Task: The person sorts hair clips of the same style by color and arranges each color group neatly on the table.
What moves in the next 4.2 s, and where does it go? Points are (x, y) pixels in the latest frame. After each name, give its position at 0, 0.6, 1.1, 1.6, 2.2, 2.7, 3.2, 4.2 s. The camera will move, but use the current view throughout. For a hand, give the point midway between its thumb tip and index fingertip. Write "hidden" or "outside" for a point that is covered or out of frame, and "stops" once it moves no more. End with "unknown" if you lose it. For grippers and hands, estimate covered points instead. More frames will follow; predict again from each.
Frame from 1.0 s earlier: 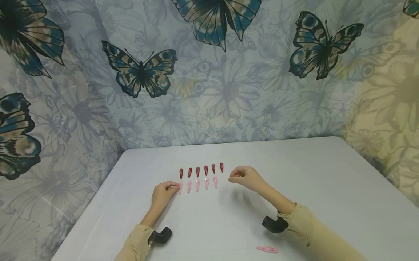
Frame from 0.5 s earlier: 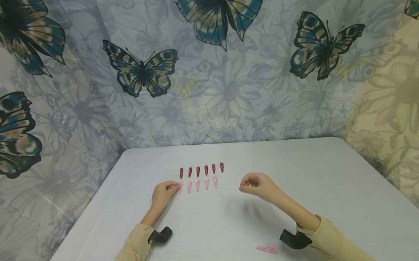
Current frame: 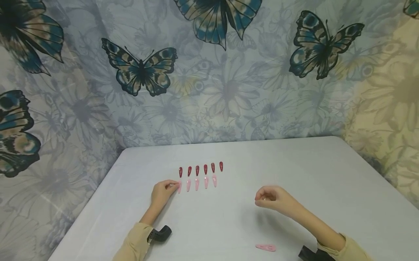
pink hair clip: (266, 248) (266, 248) (266, 248) (266, 248) (265, 248) (267, 250) (266, 248) (265, 233)
right hand: (262, 204) (270, 218) (273, 229) (276, 241) (276, 247) (277, 248) (277, 247) (268, 230)

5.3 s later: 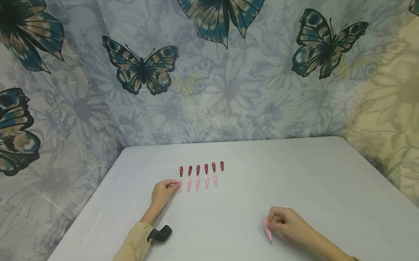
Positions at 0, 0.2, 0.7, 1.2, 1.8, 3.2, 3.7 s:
pink hair clip: (268, 230) (267, 229) (267, 217) (257, 205) (249, 190) (226, 180) (225, 178)
right hand: (274, 227) (274, 225) (274, 215) (265, 203) (256, 189) (233, 177) (231, 177)

